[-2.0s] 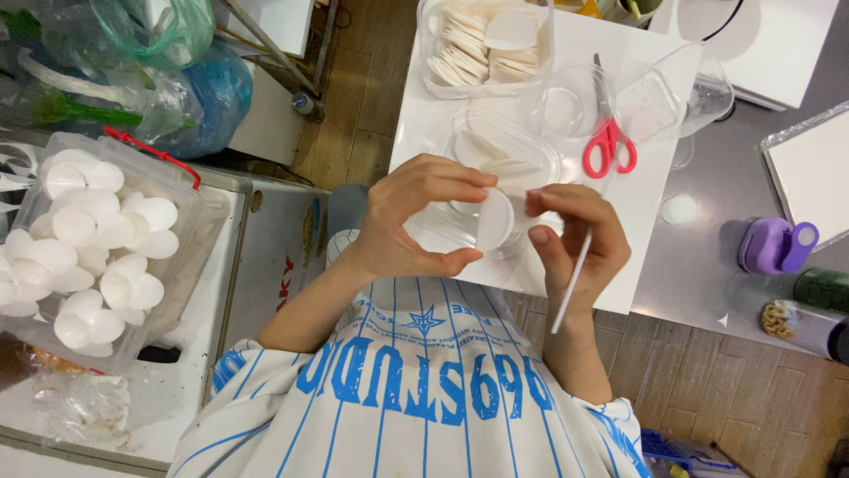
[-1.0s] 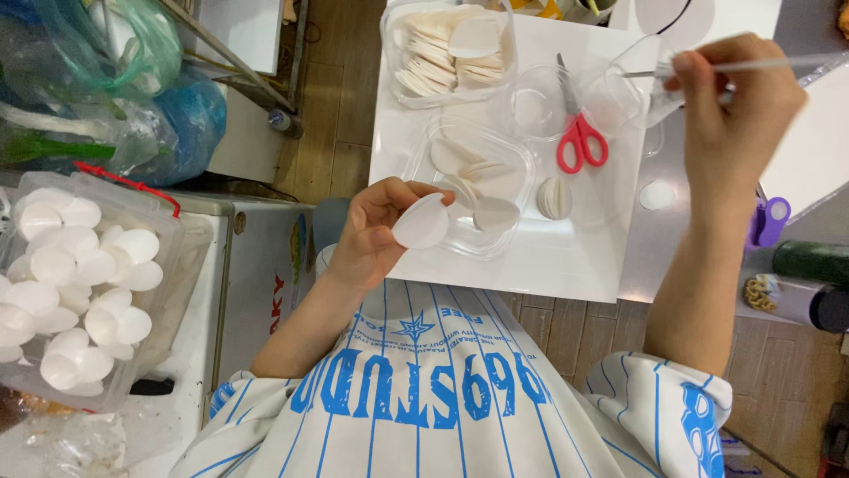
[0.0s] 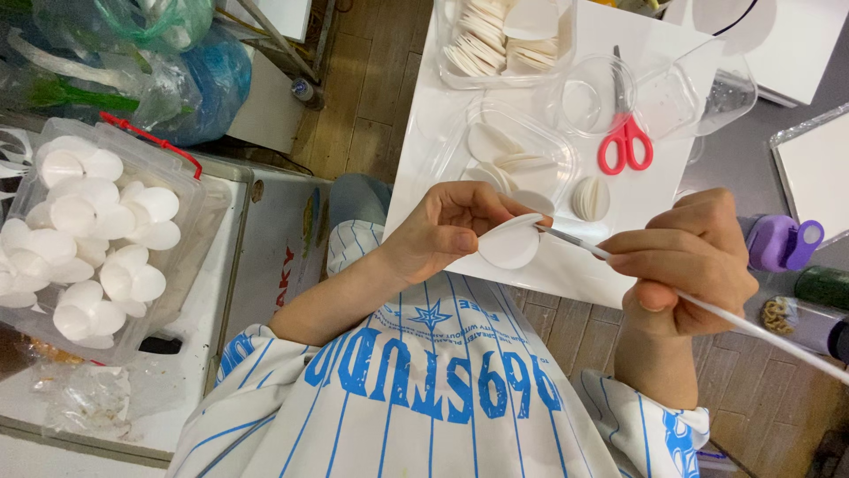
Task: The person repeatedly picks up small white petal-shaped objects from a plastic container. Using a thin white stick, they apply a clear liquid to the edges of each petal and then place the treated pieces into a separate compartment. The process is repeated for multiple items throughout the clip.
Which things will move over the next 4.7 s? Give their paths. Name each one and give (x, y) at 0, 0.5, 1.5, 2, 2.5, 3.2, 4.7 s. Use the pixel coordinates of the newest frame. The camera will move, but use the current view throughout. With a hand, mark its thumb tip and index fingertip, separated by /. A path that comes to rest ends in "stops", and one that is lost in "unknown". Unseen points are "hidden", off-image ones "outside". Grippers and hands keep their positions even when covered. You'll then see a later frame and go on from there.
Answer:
thin white brush: (696, 304) (741, 64) (626, 288) (656, 280) (593, 246) (612, 246) (599, 245)
white folded petal stack: (511, 242) (490, 189) hidden hidden (538, 256) (555, 229) (542, 231)
white paper petal: (531, 19) (531, 19) (531, 19) (531, 19) (531, 19) hidden (512, 40)
left hand: (473, 244)/(506, 225) (476, 216)/(496, 147) (499, 191)/(561, 168) (502, 214)/(566, 180) (518, 276)/(570, 221) (506, 65)/(500, 52) (502, 45)/(497, 39)
right hand: (633, 300)/(620, 257) (708, 70)/(706, 84) (560, 262)/(554, 249) (608, 260)/(580, 238) (550, 252)/(561, 243) (566, 236)/(579, 233) (555, 235)/(566, 232)

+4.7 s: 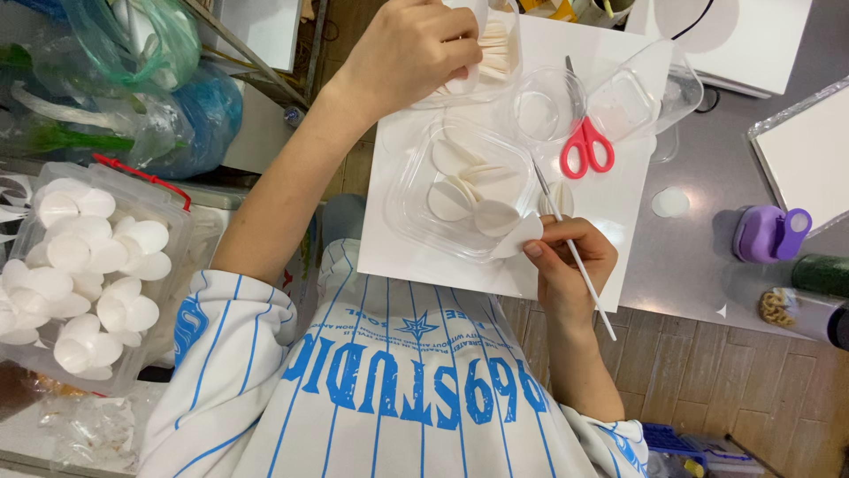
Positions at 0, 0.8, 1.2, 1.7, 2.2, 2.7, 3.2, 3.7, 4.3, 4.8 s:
thin white brush: (573, 247) (583, 220) (591, 224) (590, 225) (573, 241) (573, 231) (634, 196) (717, 98) (660, 252) (604, 272)
white folded petal stack: (517, 238) (508, 206) (511, 201) (514, 201) (498, 223) (492, 207) (485, 201) (450, 183) (450, 199) (474, 229)
white paper petal: (464, 60) (512, 159) (512, 187) (516, 188) hidden hidden hidden hidden hidden hidden
left hand: (462, 64)/(455, 59) (489, 167)/(473, 172) (493, 200)/(476, 208) (494, 202)/(478, 211) (492, 212)/(483, 172) (481, 212)/(459, 180) (464, 210)/(475, 173) (437, 196)/(445, 153) (438, 198)/(450, 170) (457, 227)/(470, 196)
right hand: (530, 241)/(540, 237) (522, 212)/(549, 209) (529, 198)/(561, 204) (529, 199)/(561, 205) (510, 222)/(538, 240) (510, 214)/(556, 218) (571, 156)/(561, 135) (664, 91)/(660, 102) (616, 221)/(624, 210) (572, 264)/(574, 244)

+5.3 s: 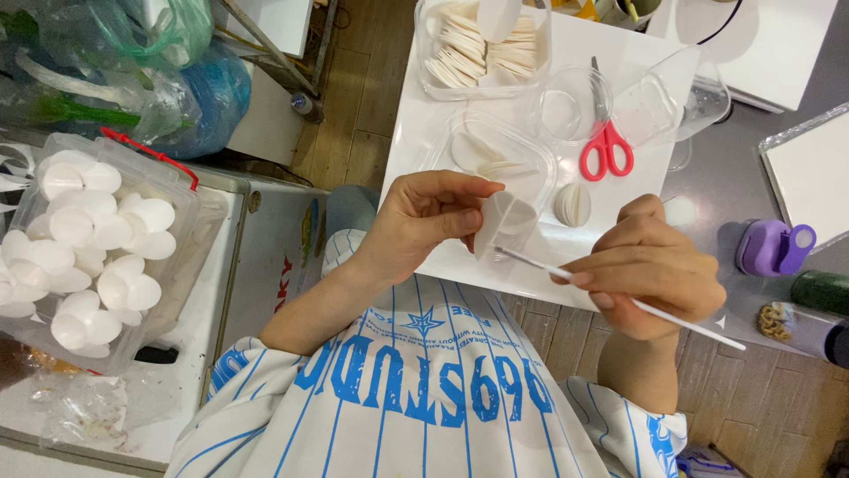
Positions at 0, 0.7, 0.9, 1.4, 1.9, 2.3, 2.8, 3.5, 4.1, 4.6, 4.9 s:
thin white brush: (620, 296) (591, 239) (583, 233) (599, 243) (593, 247) (589, 247) (599, 232) (594, 224) (592, 226) (589, 229) (577, 236)
white folded petal stack: (494, 224) (522, 240) (534, 251) (558, 248) (551, 248) (547, 248) (563, 219) (530, 200) (529, 202) (519, 207) (522, 215)
white paper petal: hidden hidden hidden hidden (484, 29) (494, 24) (512, 69) (533, 188) (533, 191) hidden hidden
left hand: (476, 219)/(491, 191) (509, 237)/(522, 215) (521, 239)/(523, 217) (498, 76)/(494, 65) (462, 26)/(463, 1) (463, 13)/(470, 15) (501, 66)/(490, 60) (513, 210)/(489, 218) (515, 213)/(495, 223) (516, 231)/(502, 213) (507, 213)/(497, 162)
right hand: (589, 280)/(585, 265) (542, 259)/(555, 217) (535, 250)/(550, 221) (568, 246)/(576, 233) (556, 244)/(568, 233) (554, 247)/(565, 235) (566, 221)/(574, 205) (545, 203)/(568, 201) (543, 202)/(563, 201) (540, 207)/(561, 208) (525, 218)/(548, 219)

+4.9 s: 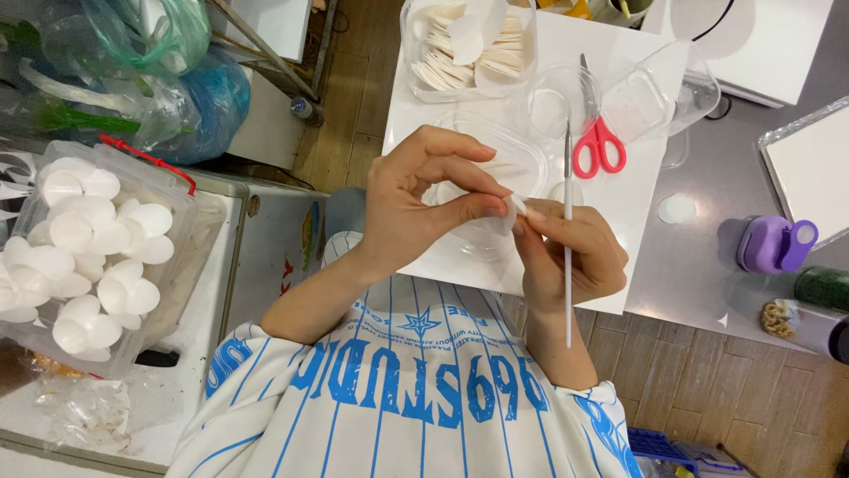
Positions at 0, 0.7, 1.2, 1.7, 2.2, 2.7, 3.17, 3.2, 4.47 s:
thin white brush: (568, 231) (543, 226) (599, 257) (608, 268) (610, 260) (602, 257) (549, 260) (541, 258) (600, 245)
white folded petal stack: (512, 211) (504, 211) (537, 243) (557, 254) stops
white folded petal stack: (505, 217) (505, 217) (505, 217) (505, 217) (505, 217) (505, 217) (486, 240) (488, 239) (539, 220)
left hand: (496, 209)/(484, 158) (496, 205)/(464, 156) (480, 233)/(473, 173) (458, 209)/(462, 187) (460, 201)/(454, 190) (460, 198)/(450, 195) (465, 240)/(452, 232) (468, 242)/(454, 233) unknown
right hand: (516, 214)/(538, 214) (502, 213)/(515, 206) (563, 240)/(581, 236) (579, 247)/(591, 239) (581, 230)/(589, 229) (571, 228)/(581, 227) (507, 266)/(524, 233) (503, 261)/(515, 232) (557, 219)/(568, 215)

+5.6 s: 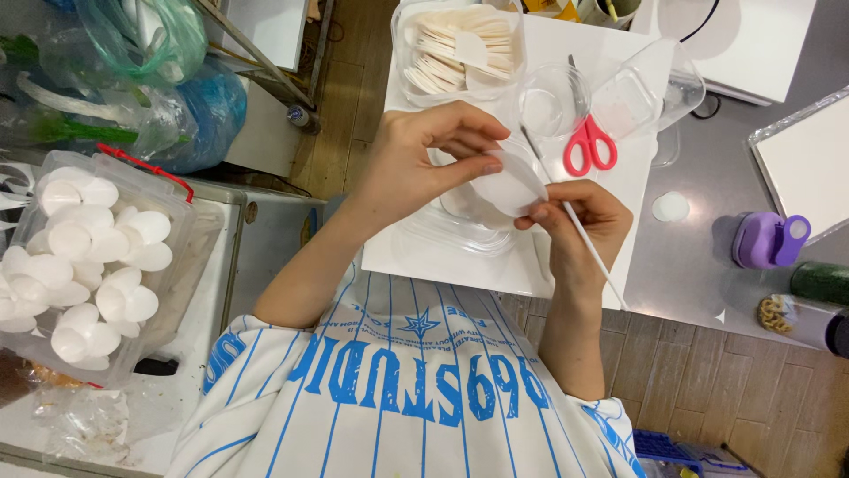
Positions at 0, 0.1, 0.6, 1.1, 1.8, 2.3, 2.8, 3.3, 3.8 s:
thin white brush: (573, 218) (566, 215) (559, 214) (551, 213) (569, 227) (551, 266) (709, 67) (648, 327) (666, 319)
white folded petal stack: (507, 190) (507, 187) (509, 183) (519, 240) (510, 224) (482, 241) (440, 241) (497, 249) (493, 257)
left hand: (494, 164)/(501, 131) (500, 168)/(513, 133) (502, 171)/(524, 136) (486, 222)/(514, 205) (496, 246)/(500, 205) (458, 270)/(472, 225) (407, 254)/(431, 227) (454, 250)/(498, 231) (457, 257)/(498, 236)
right hand: (536, 200)/(543, 191) (526, 203)/(534, 192) (529, 206)/(533, 187) (571, 238)/(546, 230) (527, 224)/(542, 200) (521, 269)/(526, 247) (672, 73)/(680, 82) (640, 356)/(594, 300) (615, 336)/(587, 276)

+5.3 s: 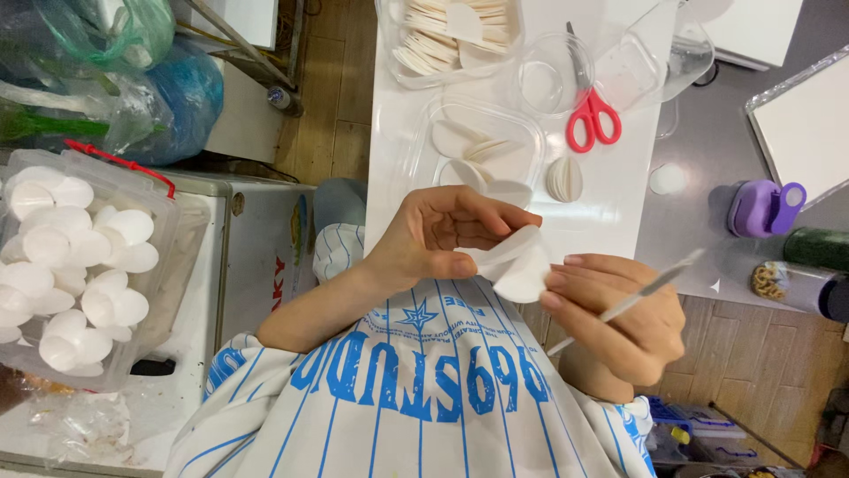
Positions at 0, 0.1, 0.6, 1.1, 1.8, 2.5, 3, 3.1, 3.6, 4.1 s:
thin white brush: (624, 304) (603, 311) (582, 318) (589, 275) (551, 219) (713, 44) (618, 276) (621, 269) (585, 307) (549, 233)
white folded petal stack: (523, 278) (511, 274) (509, 273) (513, 245) (484, 221) (450, 210) (465, 199) (468, 204) (464, 201) (515, 265)
white folded petal stack: (505, 250) (509, 247) (511, 253) (516, 228) hidden hidden hidden hidden hidden hidden
left hand: (475, 267)/(497, 230) (474, 271)/(497, 235) (470, 280)/(496, 242) (484, 255)/(498, 230) (477, 230)/(480, 213) (429, 201)/(430, 192) (443, 189)/(447, 184) (446, 194)/(450, 188) (442, 196)/(446, 188) (499, 244)/(509, 237)
right hand: (539, 294)/(552, 285) (527, 292)/(534, 290) (518, 286)/(527, 293) (525, 269)/(532, 262) (498, 225)/(514, 207) (668, 41)/(664, 43) (602, 254)/(600, 250) (589, 255)/(590, 248) (556, 296)/(546, 276) (528, 252)/(522, 234)

